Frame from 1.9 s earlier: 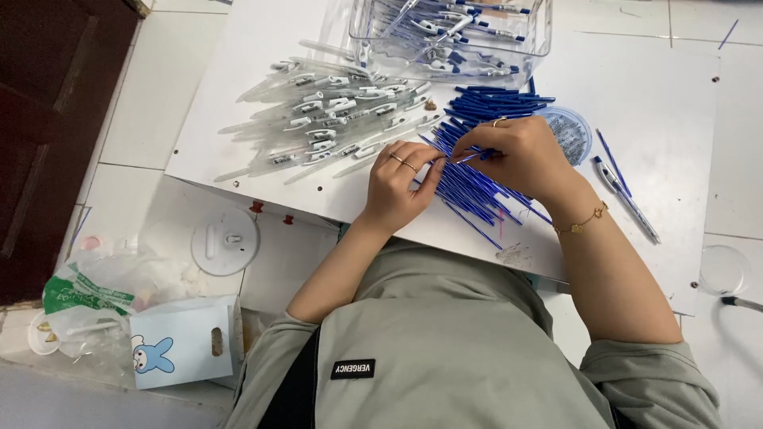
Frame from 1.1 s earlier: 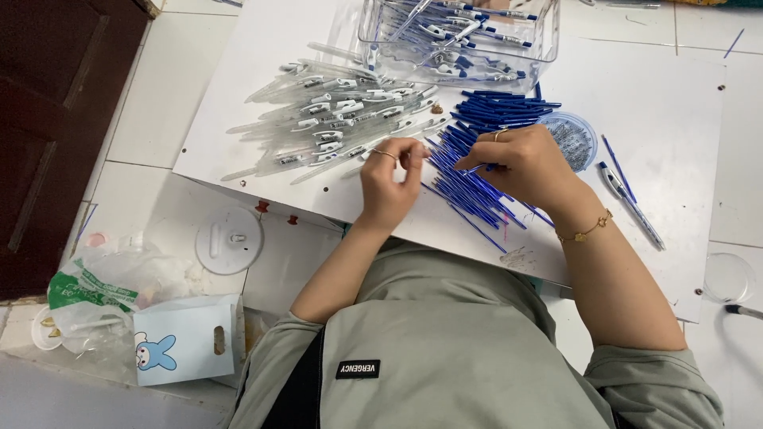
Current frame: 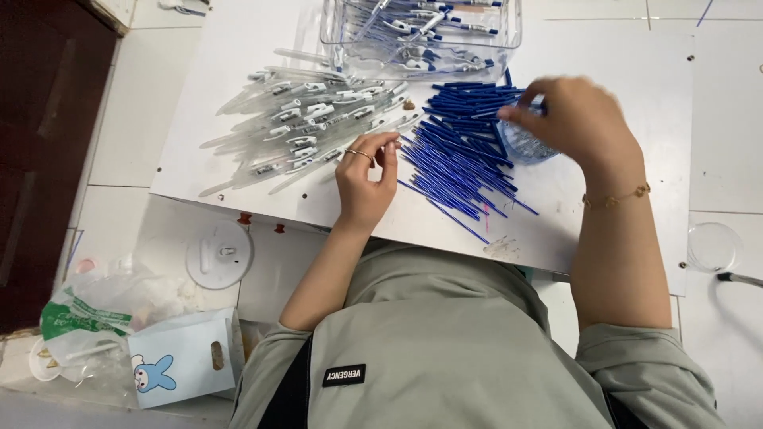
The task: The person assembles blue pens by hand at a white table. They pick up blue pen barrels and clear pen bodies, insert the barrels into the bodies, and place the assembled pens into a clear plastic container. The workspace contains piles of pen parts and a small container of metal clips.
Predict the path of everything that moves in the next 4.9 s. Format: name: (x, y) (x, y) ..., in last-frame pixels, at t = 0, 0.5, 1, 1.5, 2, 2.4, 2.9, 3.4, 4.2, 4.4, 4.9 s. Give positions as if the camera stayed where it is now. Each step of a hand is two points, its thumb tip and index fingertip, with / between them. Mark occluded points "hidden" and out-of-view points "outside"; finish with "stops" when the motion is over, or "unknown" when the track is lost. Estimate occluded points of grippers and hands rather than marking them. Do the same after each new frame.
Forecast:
thin blue pen refill: (525, 110) (437, 148) (429, 146) (426, 153) (428, 153) (432, 159) hidden hidden hidden hidden (428, 150)
left hand: (391, 144)/(398, 136) (410, 155)/(414, 150) (409, 153)/(413, 150) (414, 157)/(418, 153) (414, 156)/(418, 154) (421, 160)/(427, 157) (419, 160)/(425, 156) (419, 160)/(423, 157) (418, 160)/(422, 159) (419, 161)/(425, 159) (417, 158)/(418, 154)
right hand: (497, 113)/(524, 116) (433, 159)/(418, 151) (444, 150)/(429, 143) (438, 158)/(422, 153) (440, 157)/(424, 153) (438, 160)/(426, 158) (444, 152)/(423, 142) (440, 153)/(418, 136) (442, 154)/(418, 145) (440, 153)/(418, 146) (425, 148)/(419, 136)

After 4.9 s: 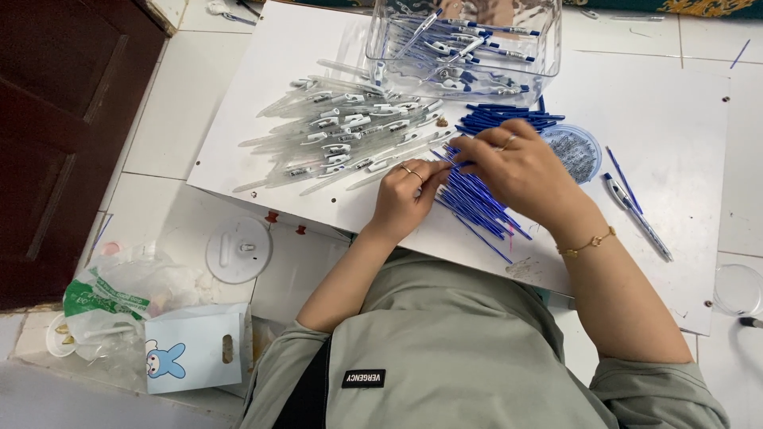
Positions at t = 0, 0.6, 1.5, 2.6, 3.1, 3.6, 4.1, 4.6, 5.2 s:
thin blue pen refill: (460, 164) (466, 148) (464, 149) (597, 56) (568, 57) (553, 60) (516, 88) (519, 77) (517, 90)
clear pen body with white clip: hidden hidden hidden hidden hidden (430, 79) (477, 83) (476, 76) (478, 83)
left hand: (448, 171)/(449, 168) (437, 163)/(439, 159) (434, 164)/(437, 156) (475, 35)/(479, 28) (390, 141)/(391, 121) (425, 91)/(432, 71) (484, 86)/(478, 73) stops
right hand: (458, 163)/(453, 151) (493, 136)/(491, 134) (509, 135)/(491, 139) (618, 61)/(604, 61) (597, 67)/(586, 71) (583, 69)/(573, 73) (546, 87)/(537, 90) (554, 81)/(542, 86) (548, 89)/(539, 94)

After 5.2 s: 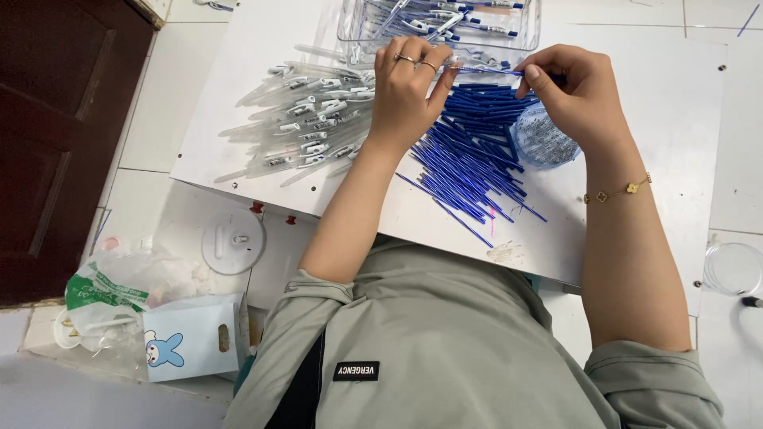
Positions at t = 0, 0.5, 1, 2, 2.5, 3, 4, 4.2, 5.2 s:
thin blue pen refill: (494, 69) (496, 67) (498, 67) (493, 74) (495, 96) hidden hidden hidden hidden
clear pen body with white clip: (452, 63) (449, 60) (453, 62) (454, 69) (485, 95) hidden hidden hidden hidden
left hand: (456, 64)/(449, 53) (456, 64)/(447, 51) (459, 68)/(450, 57) (459, 72)/(452, 64) (483, 93)/(486, 85) (488, 95)/(493, 95) unknown
right hand: (525, 66)/(516, 72) (532, 66)/(522, 70) (533, 63)/(523, 67) (523, 72)/(517, 78) (501, 92)/(496, 88) (451, 142)/(471, 73) (543, 124)/(588, 105) (549, 129)/(581, 122) (553, 102)/(547, 108)

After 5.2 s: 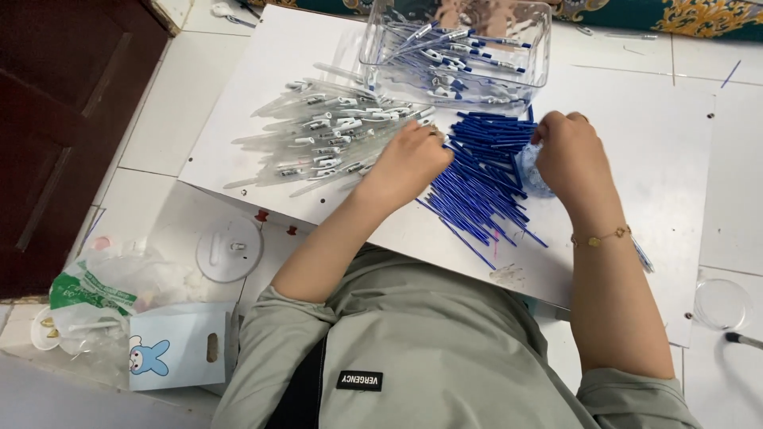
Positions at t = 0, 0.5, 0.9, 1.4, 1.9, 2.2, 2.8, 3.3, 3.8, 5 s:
thin blue pen refill: hidden hidden hidden (468, 88) (469, 89) (491, 100) (524, 84) (520, 89) (527, 89) (508, 109)
dark blue pen barrel: hidden hidden hidden hidden hidden hidden hidden (480, 85) (480, 85) (488, 113)
left hand: (432, 157)/(435, 165) (488, 198)/(486, 210) (492, 114)/(486, 126) (436, 58)/(441, 64) (439, 64)/(441, 68) (471, 82)/(473, 93) (464, 139)/(470, 127) (468, 96)/(473, 86) (468, 87)/(471, 79) (471, 110)/(485, 104)
right hand: (550, 136)/(543, 140) (536, 121)/(537, 152) (526, 106)/(532, 142) (505, 112)/(489, 102) (499, 114)/(489, 105) (512, 107)/(502, 104) (556, 96)/(546, 98) (550, 98)/(538, 101) (562, 92)/(549, 96) (547, 105)/(519, 113)

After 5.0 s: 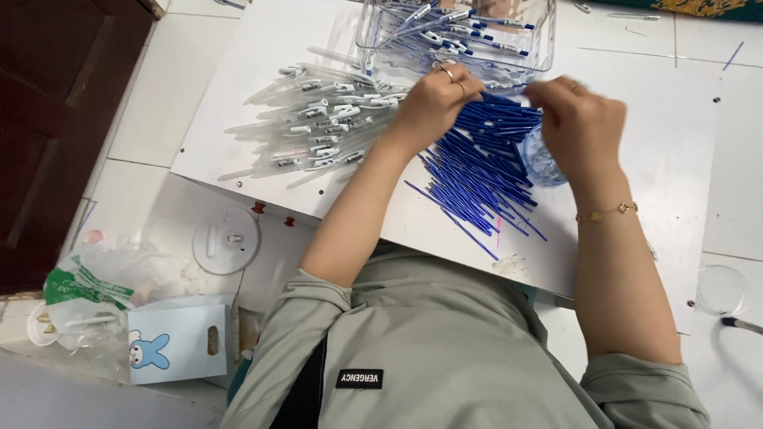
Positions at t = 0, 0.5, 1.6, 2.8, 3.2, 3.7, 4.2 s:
thin blue pen refill: (510, 92) (527, 56) (526, 62) (518, 68) (528, 63) stops
dark blue pen barrel: (489, 97) (450, 33) (471, 53) (472, 61) stops
left hand: (471, 94)/(485, 87) (439, 45)/(448, 34) (456, 57)/(465, 49) (457, 63)/(467, 55) stops
right hand: (551, 87)/(522, 95) (577, 66)/(561, 68) (570, 65)/(550, 67) (580, 82)/(546, 72) (585, 73)/(555, 69) (587, 79)/(554, 72) (580, 73)/(553, 73)

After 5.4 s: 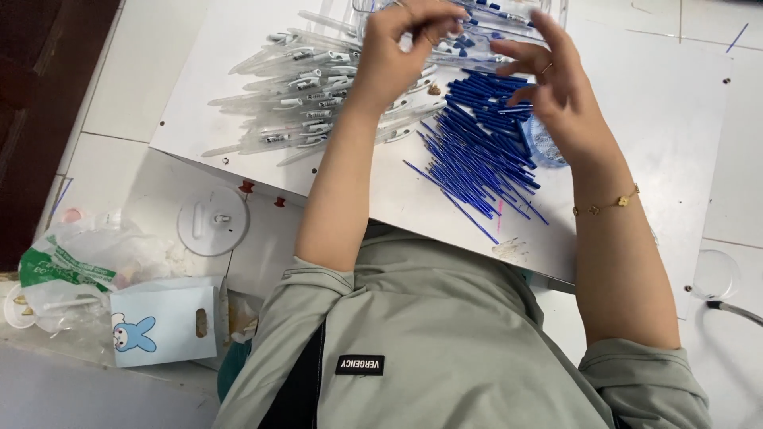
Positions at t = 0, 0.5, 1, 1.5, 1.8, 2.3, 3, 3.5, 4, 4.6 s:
thin blue pen refill: (483, 30) (496, 33) (509, 36) (521, 39) (517, 35) (515, 28) (522, 57) hidden hidden hidden
dark blue pen barrel: (459, 24) (461, 31) (462, 38) (464, 44) (461, 39) (460, 34) (487, 57) (493, 67) (499, 75) (520, 82)
clear pen body with white clip: hidden hidden (473, 79) (617, 30) (622, 31) (628, 33) (573, 61) (551, 71) (563, 59) (551, 33)
left hand: (452, 24)/(463, 13) outside outside (481, 46)/(493, 37) (476, 43)/(487, 34) (472, 37)/(483, 29) (490, 57)/(503, 45) (521, 105)/(533, 59) (508, 83)/(507, 15) (515, 75)/(498, 17)
right hand: (537, 86)/(525, 26) (404, 119)/(404, 124) (485, 77)/(481, 76) (591, 25)/(583, 35) (591, 26)/(583, 28) (597, 22)/(589, 25) (521, 55)/(525, 59) (507, 67)/(506, 92) (523, 60)/(523, 84) (549, 45)/(530, 84)

